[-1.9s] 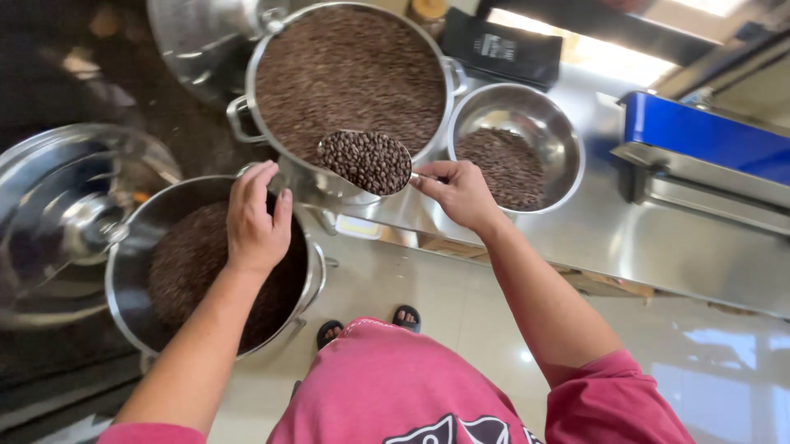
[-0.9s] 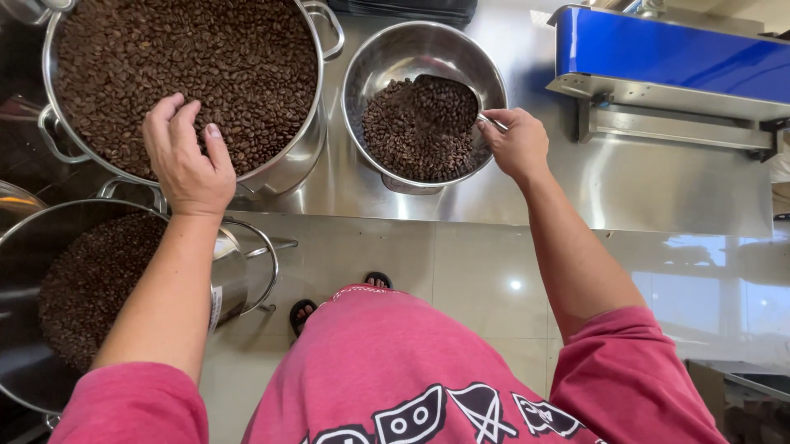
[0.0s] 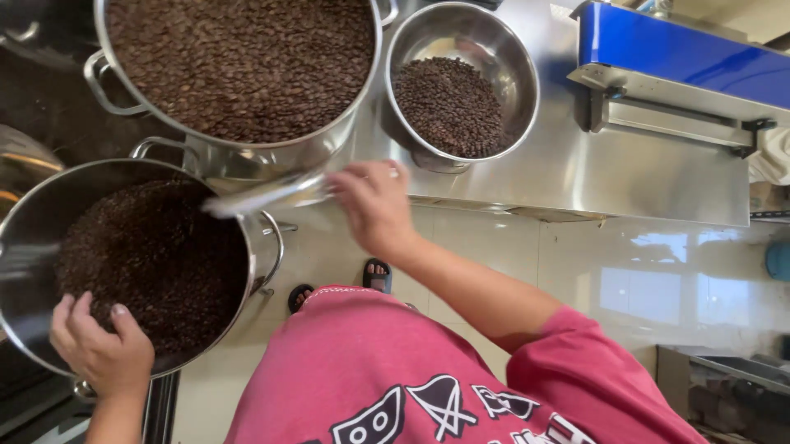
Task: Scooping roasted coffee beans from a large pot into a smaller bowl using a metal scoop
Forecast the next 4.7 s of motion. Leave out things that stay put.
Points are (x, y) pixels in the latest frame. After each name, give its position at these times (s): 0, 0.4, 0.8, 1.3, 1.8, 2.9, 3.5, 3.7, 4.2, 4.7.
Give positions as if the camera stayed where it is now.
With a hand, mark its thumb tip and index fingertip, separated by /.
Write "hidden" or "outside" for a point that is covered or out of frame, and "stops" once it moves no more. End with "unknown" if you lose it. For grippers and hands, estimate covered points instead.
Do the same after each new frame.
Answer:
metal scoop: (274, 194) (156, 202) (194, 250) (150, 266) (163, 255) (475, 66) (505, 70) (474, 57) (174, 240) (187, 273)
left hand: (114, 305)/(88, 293) (125, 324)/(90, 313) (125, 328)/(84, 314) (122, 329)/(75, 315) (130, 325)/(86, 309) (252, 105)/(212, 60) (266, 96)/(240, 66) (260, 118)/(260, 104) (130, 306)/(135, 293) (118, 340)/(114, 326)
right hand: (344, 191)/(330, 177) (180, 205)/(184, 201) (206, 254)/(205, 247) (192, 256)/(191, 244) (209, 247)/(209, 234) (508, 87)/(510, 81) (537, 86)/(537, 77) (514, 88)/(517, 74) (232, 224)/(216, 217) (213, 275)/(218, 276)

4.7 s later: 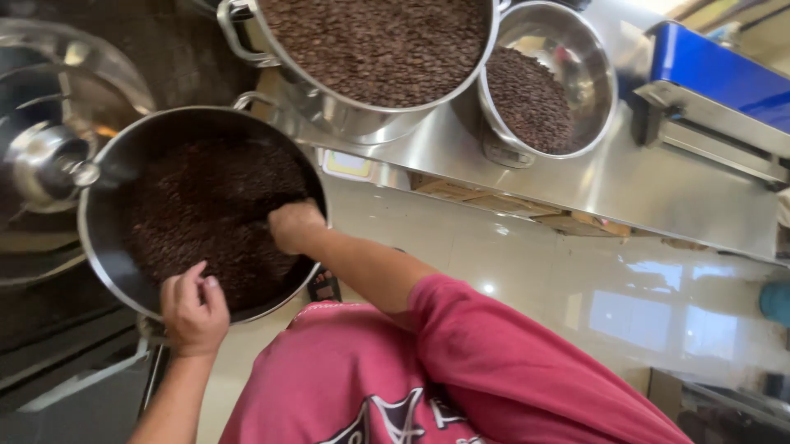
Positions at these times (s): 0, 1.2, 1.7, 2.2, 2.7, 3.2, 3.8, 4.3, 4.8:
metal scoop: (257, 227) (248, 216) (263, 201) (448, 89) (579, 77) (566, 89) (606, 69) (301, 199) (253, 211)
left hand: (207, 277)/(204, 263) (217, 276)/(216, 279) (219, 267)/(217, 271) (310, 216)/(308, 215) (459, 65)/(455, 62) (453, 65)/(452, 57) (439, 136)/(436, 126) (222, 270)/(218, 263) (201, 279)/(194, 269)
right hand: (282, 232)/(283, 235) (292, 213)/(291, 204) (316, 202)/(313, 194) (503, 124)/(493, 111) (602, 107)/(601, 101) (594, 112)/(595, 103) (629, 109)/(642, 90) (340, 192)/(340, 188) (277, 213)/(278, 207)

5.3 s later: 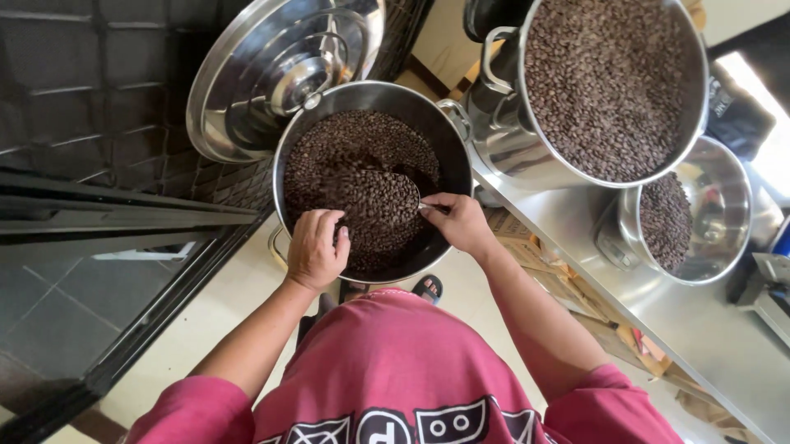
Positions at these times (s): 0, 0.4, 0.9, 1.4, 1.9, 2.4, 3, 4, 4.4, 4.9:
metal scoop: (385, 199) (406, 196) (425, 185) (612, 155) (755, 195) (729, 226) (728, 231) (728, 232) (727, 234) (779, 227)
left hand: (343, 228)/(343, 214) (346, 227)/(343, 212) (375, 204)/(365, 172) (569, 123)/(570, 95) (715, 138)/(689, 147) (712, 167)/(680, 171) (672, 179)/(645, 184) (680, 179)/(662, 186) (672, 179)/(656, 187) (636, 218)/(625, 218)
right hand: (423, 211)/(422, 200) (442, 214)/(440, 205) (467, 214)/(463, 204) (644, 203)/(638, 190) (770, 239)/(764, 232) (747, 257)/(736, 256) (749, 264)/(746, 256) (753, 259)/(746, 257) (756, 261)/(749, 259) (785, 266)/outside

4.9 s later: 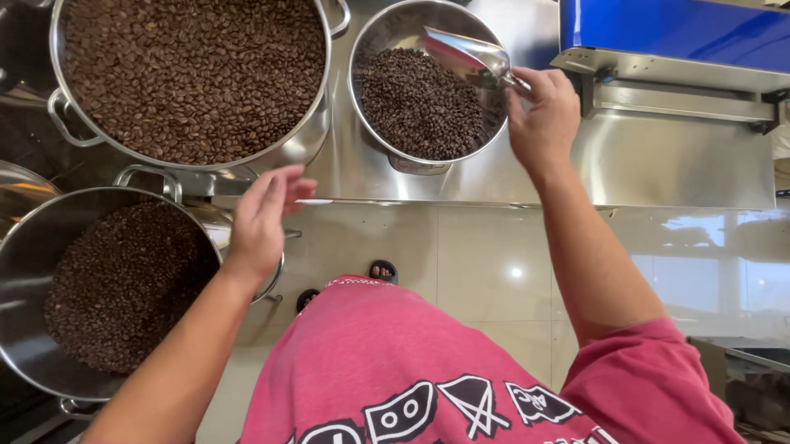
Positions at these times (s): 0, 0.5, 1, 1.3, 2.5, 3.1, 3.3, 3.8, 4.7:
metal scoop: (469, 58) (146, 263) (176, 271) (153, 283) (148, 280) (158, 222) (240, 151) (443, 78) (480, 95)
left hand: (276, 180)/(301, 172) (117, 323)/(121, 312) (109, 343)/(98, 332) (107, 345)/(96, 335) (107, 341)/(99, 334) (35, 265)/(41, 244) (95, 196)/(111, 170) (335, 99)/(347, 91) (366, 89)/(378, 93)
right hand: (506, 89)/(510, 74) (202, 245)/(189, 241) (194, 273)/(199, 266) (177, 274)/(183, 265) (190, 274)/(193, 264) (227, 231)/(224, 217) (311, 175)/(305, 162) (481, 98)/(483, 98) (517, 105)/(517, 107)

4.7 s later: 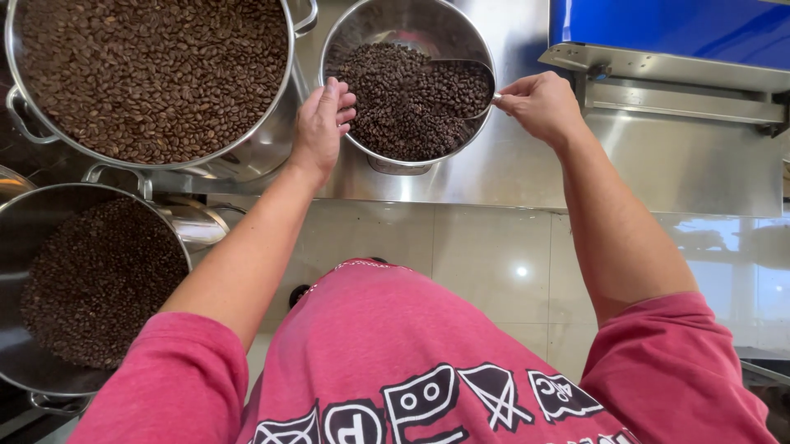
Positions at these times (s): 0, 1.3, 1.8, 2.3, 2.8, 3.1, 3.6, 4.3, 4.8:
metal scoop: (457, 89) (465, 92) (467, 94) (466, 95) (467, 96) (465, 96) (445, 97) (131, 237) (90, 189)
left hand: (329, 81)/(349, 85) (341, 118)/(336, 113) (344, 122)/(339, 117) (343, 122)/(339, 117) (344, 123)/(339, 118) (343, 124)/(340, 119) (343, 127)/(340, 123) (350, 162)/(341, 152) (353, 202)/(349, 179)
right hand: (495, 99)/(497, 102) (505, 102)/(507, 105) (507, 102)/(509, 105) (504, 102)/(507, 105) (506, 103)/(510, 106) (504, 102)/(508, 106) (490, 113)/(486, 107) (186, 213)/(185, 201) (179, 188)/(155, 170)

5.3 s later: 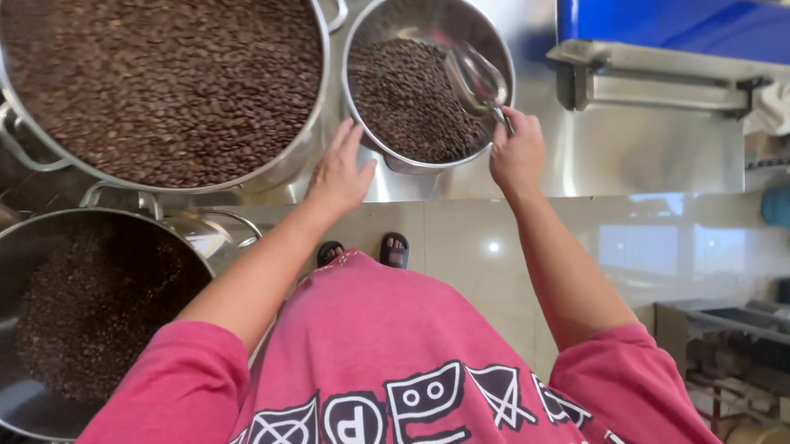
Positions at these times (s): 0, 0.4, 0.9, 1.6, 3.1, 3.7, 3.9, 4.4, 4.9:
metal scoop: (478, 81) (454, 101) (468, 98) (496, 53) (122, 312) (110, 316) (101, 312) (182, 229) (453, 93)
left hand: (373, 164)/(361, 127) (379, 163)/(369, 127) (380, 162)/(368, 127) (368, 172)/(355, 136) (179, 351)/(177, 349) (146, 361)/(139, 358) (111, 372)/(106, 365) (50, 308)/(56, 276) (346, 117)/(353, 101)
right hand: (500, 126)/(501, 113) (475, 139)/(474, 129) (498, 134)/(494, 126) (538, 83)/(538, 70) (157, 286)/(169, 277) (159, 288)/(157, 281) (157, 282)/(155, 272) (261, 209)/(248, 197) (498, 104)/(497, 96)

